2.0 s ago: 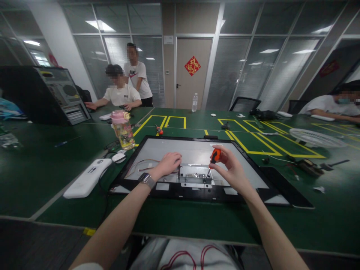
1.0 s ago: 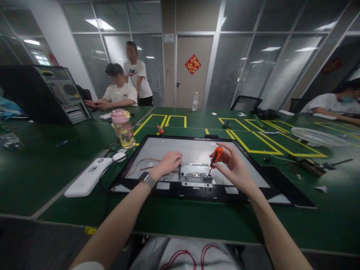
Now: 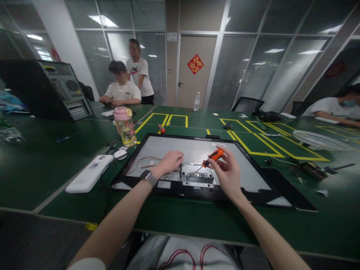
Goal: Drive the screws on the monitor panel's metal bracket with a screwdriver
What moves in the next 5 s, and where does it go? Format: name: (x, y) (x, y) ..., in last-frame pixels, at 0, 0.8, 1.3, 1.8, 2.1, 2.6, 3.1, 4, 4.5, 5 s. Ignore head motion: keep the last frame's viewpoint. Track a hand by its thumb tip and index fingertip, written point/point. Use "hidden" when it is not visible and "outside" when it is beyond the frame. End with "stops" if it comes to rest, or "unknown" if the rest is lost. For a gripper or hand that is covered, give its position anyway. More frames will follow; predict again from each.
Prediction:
orange and black screwdriver: (210, 160) (198, 161) (200, 163) (201, 162) (201, 160) (199, 163) (201, 158) stops
right hand: (209, 160)/(215, 147) (197, 165)/(196, 154) (207, 155)/(200, 156) (209, 153)/(203, 154) (207, 152)/(201, 150) (205, 156)/(198, 155) (207, 151)/(202, 146) (206, 152)/(199, 143) (210, 150)/(202, 144) (210, 151)/(202, 150)

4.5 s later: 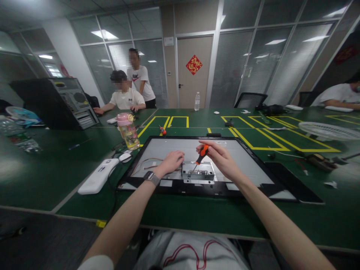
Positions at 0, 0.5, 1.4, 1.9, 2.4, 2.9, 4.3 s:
right hand: (207, 147)/(200, 142) (207, 149)/(200, 148) (201, 155)/(197, 145) (201, 157)/(199, 148) (201, 158)/(198, 149) (201, 157)/(197, 145) (204, 154)/(198, 144)

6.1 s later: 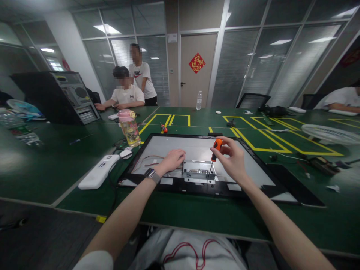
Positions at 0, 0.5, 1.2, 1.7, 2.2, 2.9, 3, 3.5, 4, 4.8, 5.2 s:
right hand: (212, 148)/(216, 140) (211, 149)/(216, 141) (219, 152)/(217, 148) (223, 147)/(217, 148) (223, 145)/(218, 144) (223, 146)/(216, 143) (223, 146)/(216, 144) (221, 147)/(216, 143) (222, 146)/(215, 141) (220, 146)/(214, 140) (219, 147)/(215, 141)

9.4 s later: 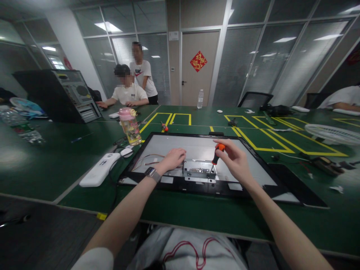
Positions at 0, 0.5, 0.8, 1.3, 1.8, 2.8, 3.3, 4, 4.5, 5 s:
orange and black screwdriver: (218, 154) (218, 155) (217, 155) (219, 156) (219, 156) (217, 154) (218, 153) (219, 149) (228, 149) (227, 155)
left hand: (185, 156)/(186, 159) (185, 156)/(186, 159) (185, 156)/(186, 159) (185, 156)/(186, 158) (185, 156)/(186, 159) (185, 156)/(186, 159) (185, 156)/(186, 158) (185, 156)/(186, 158) (185, 156)/(186, 159) (187, 164)/(187, 158)
right hand: (217, 149)/(213, 142) (217, 150)/(213, 140) (217, 151)/(213, 140) (218, 150)/(214, 139) (216, 151)/(213, 139) (219, 149)/(214, 142) (224, 146)/(217, 140) (222, 145)/(221, 132) (227, 151)/(222, 146) (214, 168)/(209, 155)

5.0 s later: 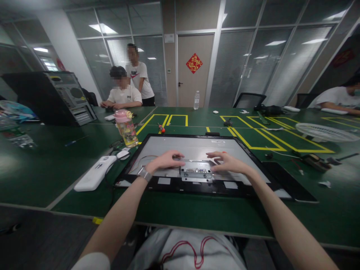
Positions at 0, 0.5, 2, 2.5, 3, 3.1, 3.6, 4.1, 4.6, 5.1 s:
left hand: (184, 164)/(184, 159) (183, 172)/(186, 159) (183, 175)/(185, 160) (183, 176)/(185, 159) (182, 175)/(185, 160) (183, 175)/(185, 160) (188, 175)/(186, 173) (187, 175)/(187, 179) (189, 174)/(190, 177) (203, 177)/(201, 178)
right hand: (211, 167)/(205, 155) (210, 173)/(204, 159) (212, 176)/(206, 160) (212, 175)/(205, 162) (210, 175)/(205, 161) (210, 175)/(205, 162) (213, 156)/(211, 151) (222, 154)/(221, 154) (226, 159)/(225, 157) (229, 160)/(226, 156)

